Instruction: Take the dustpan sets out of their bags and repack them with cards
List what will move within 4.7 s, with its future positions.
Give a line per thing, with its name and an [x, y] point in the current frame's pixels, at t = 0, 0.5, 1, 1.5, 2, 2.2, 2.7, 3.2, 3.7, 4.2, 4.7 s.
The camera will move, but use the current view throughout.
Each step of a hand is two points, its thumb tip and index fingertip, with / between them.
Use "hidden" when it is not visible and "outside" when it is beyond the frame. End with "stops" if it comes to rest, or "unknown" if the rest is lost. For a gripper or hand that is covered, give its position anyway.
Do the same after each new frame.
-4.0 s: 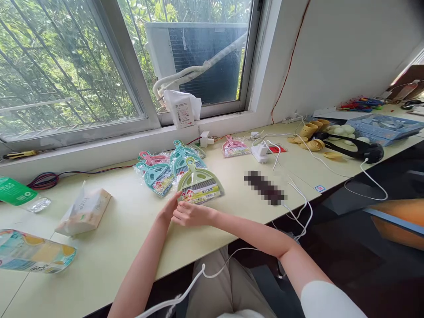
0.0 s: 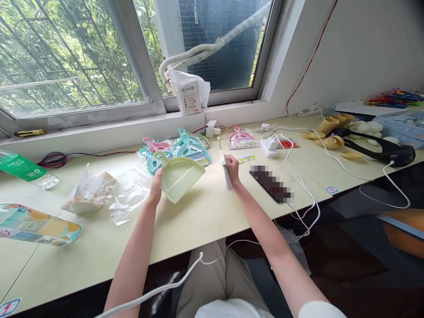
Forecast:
green dustpan: [180, 177] [179, 184] [184, 186] [198, 195] [200, 198] [199, 188] [189, 173] [183, 173] [187, 167] [184, 167] [191, 166]
green brush with grey bristles: [226, 172] [212, 182] [201, 182] [200, 196] [201, 199] [200, 189] [191, 173] [186, 173] [189, 167] [186, 168] [193, 165]
colorful label card: [246, 159] [246, 159] [246, 159] [246, 159] [246, 159] [246, 159] [242, 160] [207, 160] [189, 176] [188, 178] [195, 172]
left hand: [161, 170]/[167, 166] [166, 178]/[165, 178] [176, 174]/[179, 170] [193, 184]/[195, 179] [195, 185]/[196, 186] [193, 183]/[195, 180] [182, 176]/[181, 171] [179, 175]/[177, 171] [183, 178]/[179, 171] [182, 179]/[178, 169] [140, 190]/[135, 186]
right hand: [223, 158]/[220, 168] [216, 169]/[216, 168] [206, 166]/[206, 167] [198, 182]/[197, 177] [197, 185]/[201, 183] [200, 173]/[201, 174] [225, 166]/[224, 163] [208, 170]/[202, 165] [186, 185]/[180, 179] [195, 176]/[196, 172] [200, 173]/[202, 169]

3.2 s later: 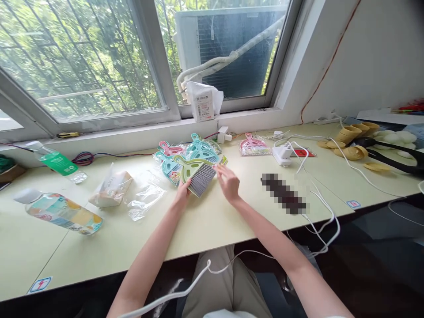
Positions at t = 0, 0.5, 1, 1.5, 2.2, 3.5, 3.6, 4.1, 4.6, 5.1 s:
green dustpan: [195, 175] [200, 169] [197, 169] [204, 169] [201, 172] [199, 170] [199, 170] [201, 166] [199, 166] [193, 168]
green brush with grey bristles: [198, 175] [201, 170] [198, 170] [205, 168] [203, 171] [201, 169] [201, 169] [203, 165] [200, 165] [194, 167]
colorful label card: [219, 163] [202, 177] [201, 179] [208, 174] [207, 177] [206, 173] [206, 174] [207, 171] [205, 172] [199, 175]
clear plastic bag: [146, 196] [146, 196] [146, 196] [139, 196] [157, 177] [174, 160] [178, 162] [201, 168] [200, 170] [195, 172]
left hand: [192, 177]/[189, 173] [195, 180]/[192, 173] [195, 180]/[191, 170] [155, 189]/[151, 185] [169, 185]/[173, 168] [183, 172]/[175, 166] [192, 176]/[191, 170] [202, 180]/[204, 176] [197, 179]/[197, 174] [188, 180]/[189, 176]
right hand: [219, 173]/[214, 168] [198, 186]/[193, 180] [207, 178]/[208, 175] [212, 175]/[213, 172] [212, 177]/[212, 173] [209, 176]/[210, 173] [209, 176]/[210, 174] [211, 175]/[211, 172] [211, 172]/[209, 175] [215, 176]/[210, 176]

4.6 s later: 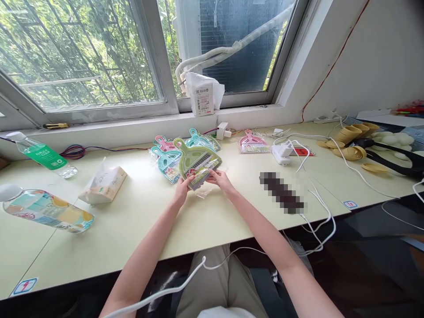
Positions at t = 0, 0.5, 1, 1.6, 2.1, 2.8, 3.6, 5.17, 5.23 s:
green dustpan: [197, 163] [193, 166] [200, 169] [207, 161] [211, 163] [207, 151] [211, 148] hidden hidden
green brush with grey bristles: [198, 163] [192, 164] [199, 166] [207, 160] [211, 164] [204, 155] [206, 154] hidden hidden
colorful label card: [203, 170] [196, 173] [203, 175] [208, 169] [213, 172] [205, 164] [206, 163] hidden hidden
clear plastic bag: [198, 168] [194, 170] [201, 171] [207, 164] [211, 166] [205, 155] [209, 153] hidden hidden
pink dustpan: [253, 143] [253, 143] [253, 143] [253, 143] [253, 143] [253, 143] [251, 141] [198, 170] [198, 170]
pink brush with white bristles: [253, 142] [253, 142] [253, 142] [253, 142] [253, 142] [253, 142] [251, 141] [200, 169] [200, 169]
colorful label card: [255, 148] [255, 148] [255, 148] [255, 148] [255, 148] [255, 148] [257, 146] [212, 174] [212, 174]
clear plastic bag: [254, 145] [254, 145] [254, 145] [254, 145] [254, 145] [254, 145] [253, 143] [192, 169] [190, 169]
left hand: [195, 177]/[195, 172] [185, 177]/[187, 174] [195, 181]/[193, 172] [204, 188]/[187, 163] [200, 181]/[195, 171] [213, 177]/[216, 167] [212, 175]/[214, 166] [173, 163]/[181, 164] [169, 163]/[176, 165]
right hand: [209, 170]/[208, 173] [213, 174]/[208, 174] [215, 169]/[212, 167] [220, 168]/[224, 163] [222, 169]/[227, 163] [216, 160]/[218, 153] [242, 145]/[240, 145] [212, 166]/[214, 164] [213, 166]/[214, 163]

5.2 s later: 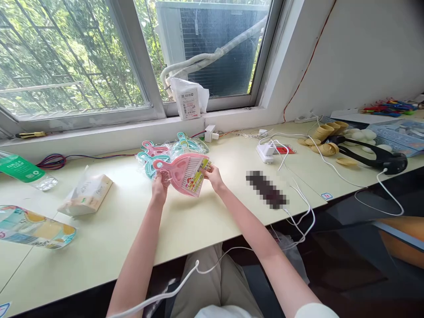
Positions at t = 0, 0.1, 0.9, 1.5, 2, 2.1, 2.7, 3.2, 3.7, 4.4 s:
pink dustpan: [184, 173] [184, 173] [198, 164] [191, 171] [204, 187] [204, 187] [198, 188] [194, 187] [174, 168] [170, 183]
pink brush with white bristles: [187, 172] [187, 172] [199, 164] [193, 171] [204, 187] [204, 187] [200, 187] [198, 184] [222, 173] [209, 184]
colorful label card: [197, 177] [198, 177] [207, 170] [203, 172] [239, 161] [247, 163] stops
clear plastic bag: [179, 173] [177, 173] [125, 179] [131, 182] stops
left hand: [159, 168]/[168, 169] [156, 168]/[163, 169] [114, 184]/[102, 190] [184, 173]/[180, 164] [194, 178]/[195, 171] [193, 177]/[196, 171] [191, 177]/[196, 171] [191, 176]/[194, 168] [162, 169]/[163, 161] [155, 177]/[155, 174]
right hand: [199, 169]/[201, 166] [199, 169]/[201, 166] [210, 164]/[213, 162] [206, 163]/[206, 166] [236, 157]/[230, 160] [231, 157]/[225, 160] [203, 167]/[203, 177] [206, 166]/[205, 176] [222, 158]/[218, 171] [212, 173]/[211, 171]

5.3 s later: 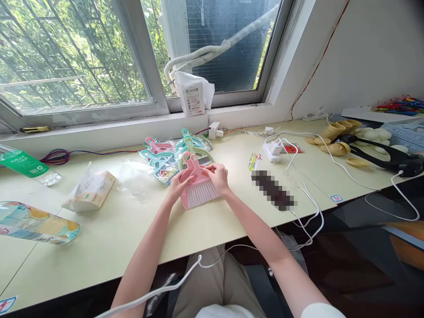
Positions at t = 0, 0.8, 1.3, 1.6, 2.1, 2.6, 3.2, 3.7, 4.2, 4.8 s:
pink dustpan: [197, 186] [203, 192] [204, 194] [204, 193] [206, 196] [204, 193] [188, 171] stops
pink brush with white bristles: [199, 185] [203, 190] [204, 192] [204, 191] [206, 194] [204, 192] [190, 171] stops
colorful label card: [254, 162] [254, 162] [254, 162] [254, 162] [254, 162] [254, 162] [253, 162] [229, 161] [229, 169] [220, 159]
left hand: [193, 176]/[192, 169] [196, 179]/[199, 179] [196, 179]/[200, 179] [197, 178]/[202, 178] [200, 180]/[202, 185] [199, 182]/[202, 178] [184, 175]/[182, 169] [183, 174]/[181, 170] [183, 174]/[180, 169] [183, 171]/[181, 165]
right hand: [203, 169]/[205, 171] [201, 176]/[201, 174] [201, 177]/[203, 176] [202, 177]/[204, 176] [200, 177]/[198, 175] [201, 172]/[200, 170] [237, 168]/[230, 163] [236, 167]/[230, 163] [237, 164]/[234, 161] [220, 158]/[220, 150]

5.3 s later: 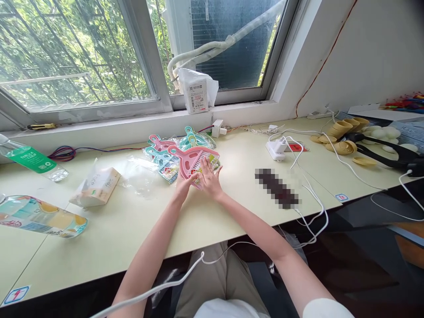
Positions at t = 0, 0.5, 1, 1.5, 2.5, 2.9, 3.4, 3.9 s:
pink dustpan: [195, 163] [195, 163] [200, 163] [205, 160] [204, 162] [201, 166] [207, 165] [202, 171]
pink brush with white bristles: [196, 163] [197, 163] [201, 162] [206, 159] [205, 161] [203, 166] [209, 165] [204, 171]
colorful label card: [208, 170] [204, 168] [207, 167] [212, 165] [212, 165] [210, 167] [217, 164] [209, 169]
clear plastic bag: [140, 177] [140, 177] [134, 176] [157, 157] [164, 162] stops
left hand: [199, 173]/[188, 159] [195, 173]/[188, 159] [162, 171]/[153, 163] [160, 174]/[169, 162] [182, 174]/[188, 170] [185, 176]/[189, 171] [174, 173]/[179, 165] [174, 172]/[176, 161]
right hand: [200, 173]/[201, 158] [203, 167]/[208, 159] [207, 167]/[208, 165] [212, 164]/[213, 162] [212, 164]/[213, 162] [210, 166]/[211, 164] [217, 164]/[217, 162] [210, 169]/[210, 167]

